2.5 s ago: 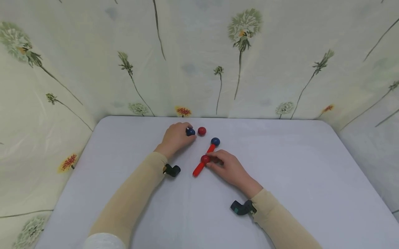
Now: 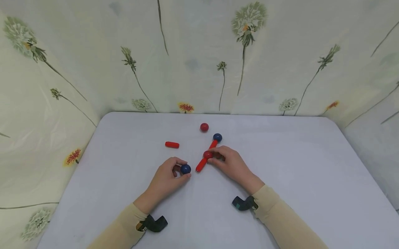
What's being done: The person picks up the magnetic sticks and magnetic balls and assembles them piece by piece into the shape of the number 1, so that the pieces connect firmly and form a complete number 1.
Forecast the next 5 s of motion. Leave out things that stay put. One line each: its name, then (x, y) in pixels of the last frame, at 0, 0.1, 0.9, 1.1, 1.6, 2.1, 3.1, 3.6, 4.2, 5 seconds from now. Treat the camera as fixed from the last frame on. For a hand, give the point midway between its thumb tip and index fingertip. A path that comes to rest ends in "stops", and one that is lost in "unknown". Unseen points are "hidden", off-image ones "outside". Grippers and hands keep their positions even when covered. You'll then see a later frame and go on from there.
blue magnetic ball: (186, 169) (186, 169) (189, 173) (190, 173) (191, 175) (194, 174) (195, 176) (195, 175) stops
left hand: (197, 168) (197, 168) (199, 172) (200, 173) (201, 174) (203, 174) (204, 175) (204, 174) (205, 173) (203, 170)

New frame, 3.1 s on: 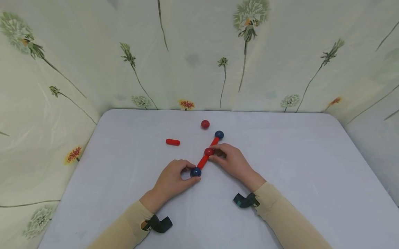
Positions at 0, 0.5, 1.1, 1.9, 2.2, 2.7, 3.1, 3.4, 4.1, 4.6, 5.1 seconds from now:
red magnetic stick: (173, 142) (173, 142) (173, 142) (173, 142) (173, 142) (173, 142) (173, 142) (173, 145) (172, 146) (171, 147) (172, 156)
left hand: (205, 172) (206, 171) (206, 171) (204, 167) (193, 157) (181, 144) (182, 142) (182, 144) (182, 145) (182, 146) (183, 155)

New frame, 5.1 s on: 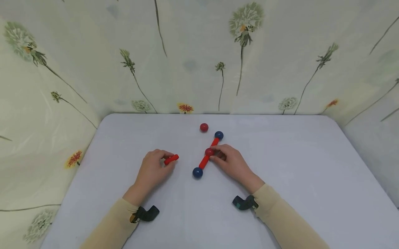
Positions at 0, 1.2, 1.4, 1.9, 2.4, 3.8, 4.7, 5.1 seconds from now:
red magnetic stick: (171, 159) (183, 180) (186, 180) (187, 181) (189, 182) (188, 179) stops
left hand: (182, 158) (194, 177) (196, 178) (197, 179) (199, 180) (198, 179) stops
right hand: (218, 153) (218, 154) (218, 154) (218, 154) (218, 154) (219, 153) (218, 156) (210, 164)

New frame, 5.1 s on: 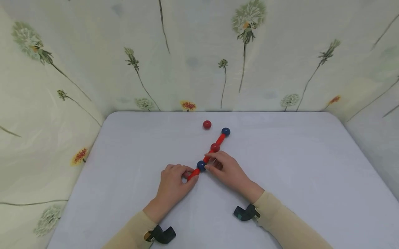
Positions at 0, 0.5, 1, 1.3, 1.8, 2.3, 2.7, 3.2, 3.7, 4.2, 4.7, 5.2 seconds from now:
red magnetic ball: (207, 124) (207, 124) (207, 124) (207, 124) (207, 124) (207, 124) (207, 125) (193, 128) (182, 143) (176, 159) (177, 173) (179, 176)
left hand: (203, 173) (204, 171) (205, 171) (200, 156) (204, 131) (213, 124) (215, 126) (202, 129) (192, 144) (186, 159) (187, 172) (189, 174)

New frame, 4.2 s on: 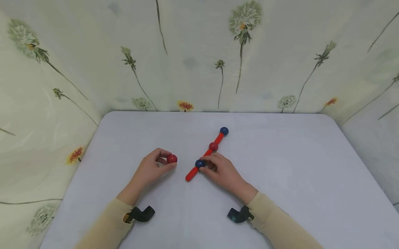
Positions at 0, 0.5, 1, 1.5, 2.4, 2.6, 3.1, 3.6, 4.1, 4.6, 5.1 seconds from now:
red magnetic ball: (172, 159) (173, 173) (175, 175) (176, 178) (178, 181) (179, 182) (181, 182) (183, 184) (184, 184) (186, 189) (192, 194)
blue magnetic ball: (224, 131) (224, 131) (224, 131) (224, 131) (224, 131) (224, 131) (224, 131) (224, 131) (224, 131) (219, 130) (206, 128)
red magnetic stick: (219, 138) (219, 138) (219, 138) (219, 138) (219, 138) (219, 138) (219, 138) (219, 138) (219, 138) (215, 138) (205, 137)
red magnetic ball: (213, 147) (213, 147) (213, 147) (213, 147) (213, 147) (213, 147) (213, 147) (213, 147) (213, 146) (211, 147) (203, 146)
left hand: (182, 159) (183, 172) (185, 174) (186, 177) (188, 180) (189, 181) (191, 182) (193, 183) (193, 183) (196, 187) (201, 192)
right hand: (208, 164) (208, 164) (208, 165) (208, 164) (208, 164) (208, 164) (208, 164) (208, 164) (220, 149) (220, 147) (213, 146)

